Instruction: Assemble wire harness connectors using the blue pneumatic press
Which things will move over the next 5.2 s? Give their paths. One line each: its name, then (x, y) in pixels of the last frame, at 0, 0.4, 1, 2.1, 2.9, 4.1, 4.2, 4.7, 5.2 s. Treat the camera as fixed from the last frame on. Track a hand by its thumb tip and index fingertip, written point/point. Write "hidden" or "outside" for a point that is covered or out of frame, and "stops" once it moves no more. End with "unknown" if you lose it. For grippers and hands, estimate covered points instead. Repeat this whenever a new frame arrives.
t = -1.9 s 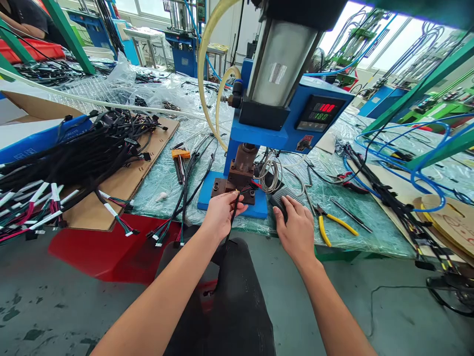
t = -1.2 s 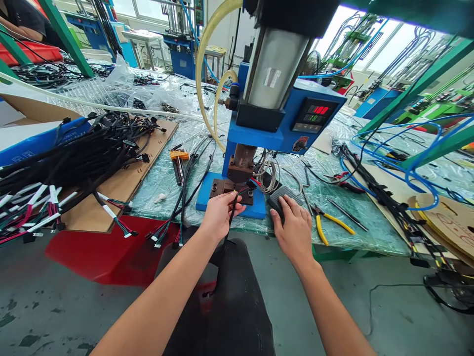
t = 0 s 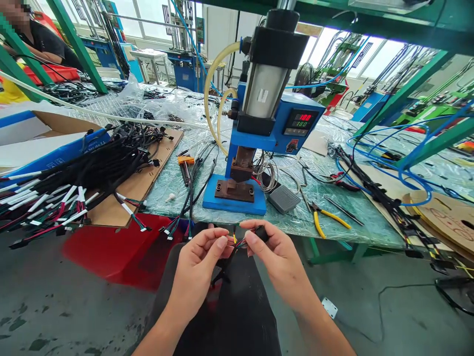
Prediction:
left hand: (228, 235)/(228, 232) (235, 248)/(238, 241) (238, 254)/(241, 249) (234, 247)/(239, 254) (228, 233)/(232, 233) (233, 241)/(237, 246) (234, 241)/(236, 246) (238, 242)/(238, 242) (240, 238)/(241, 246)
right hand: (246, 231)/(240, 227) (252, 232)/(246, 229) (249, 245)/(242, 245) (247, 237)/(242, 246) (247, 231)/(238, 223) (232, 227)/(234, 237) (232, 225)/(234, 236) (235, 225)/(235, 235) (236, 223)/(234, 233)

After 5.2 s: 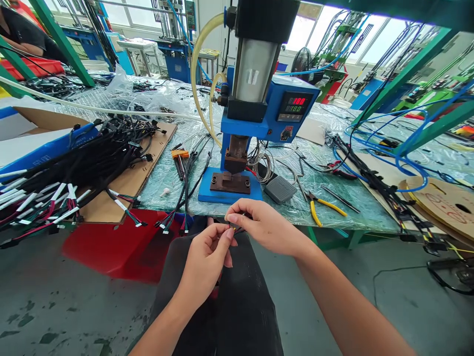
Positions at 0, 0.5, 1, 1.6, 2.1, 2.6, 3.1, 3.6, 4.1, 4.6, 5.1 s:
black wire harness with connectors: (227, 241) (232, 225) (230, 198) (230, 194) (229, 195) (230, 193) (230, 193) (230, 194) (230, 194) (230, 194) (228, 198)
left hand: (235, 228)/(236, 237) (243, 211)/(241, 221) (239, 185)/(237, 190) (236, 182)/(236, 187) (235, 181)/(237, 186) (235, 182)/(235, 188) (234, 182)/(236, 188) (234, 182)/(236, 188) (235, 181)/(235, 188) (235, 181)/(235, 187) (233, 181)/(234, 185)
right hand: (229, 213)/(228, 224) (237, 200)/(235, 210) (244, 186)/(236, 185) (244, 188)/(233, 177) (243, 187)/(233, 177) (243, 189)/(233, 178) (244, 189)/(234, 178) (242, 189)/(234, 178) (244, 187)/(234, 177) stops

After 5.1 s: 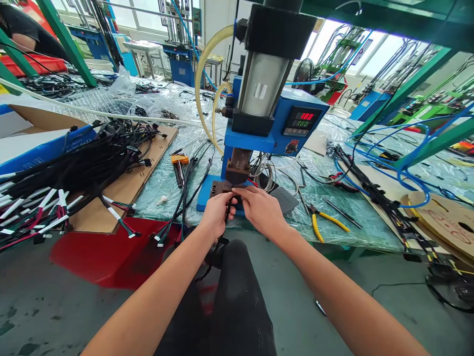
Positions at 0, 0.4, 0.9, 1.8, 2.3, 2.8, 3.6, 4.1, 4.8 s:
black wire harness with connectors: (227, 211) (229, 210) (230, 210) (230, 209) (230, 209) (230, 209) (230, 209) (231, 209) (215, 281)
left hand: (234, 192)/(235, 196) (236, 191)/(234, 198) (236, 191)/(235, 198) (236, 193)/(234, 197) (237, 192)/(234, 197) (238, 192)/(234, 198) (236, 193)/(234, 198) (240, 192)/(236, 196) (219, 260)/(223, 257)
right hand: (244, 197)/(233, 189) (244, 198)/(234, 189) (245, 200)/(234, 190) (281, 205)/(284, 193) (282, 204)/(285, 196) (281, 205)/(284, 196) (280, 207)/(285, 196) (280, 209)/(286, 196) (266, 233)/(264, 218)

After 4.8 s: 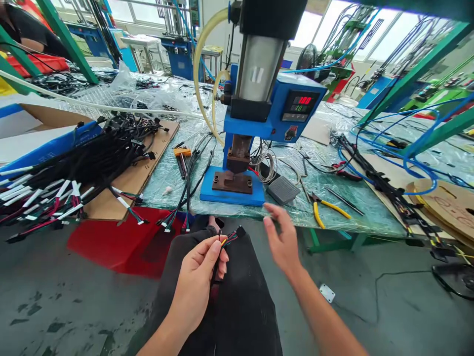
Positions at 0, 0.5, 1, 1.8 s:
black wire harness with connectors: (218, 259) (219, 269) (218, 270) (221, 274)
left hand: (221, 240)/(225, 239) (222, 259)/(227, 259) (222, 260)/(222, 263) (230, 266)/(232, 270)
right hand: (266, 217)/(264, 204) (237, 250)/(232, 240) (234, 252)/(226, 255) (227, 250)/(230, 263)

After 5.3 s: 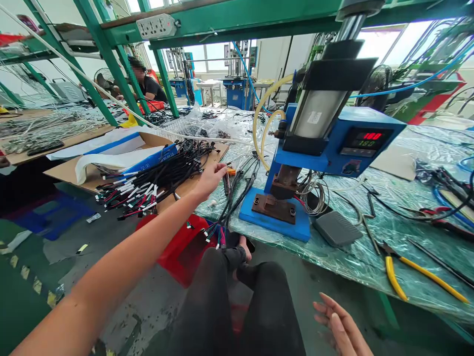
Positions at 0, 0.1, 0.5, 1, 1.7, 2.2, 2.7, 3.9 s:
left hand: (230, 168)/(229, 169) (221, 174)/(220, 174) (206, 206)/(205, 204) (194, 235)/(195, 233) (216, 227)/(218, 225) (230, 216)/(226, 220) (229, 214)/(226, 219) (215, 203)/(214, 199)

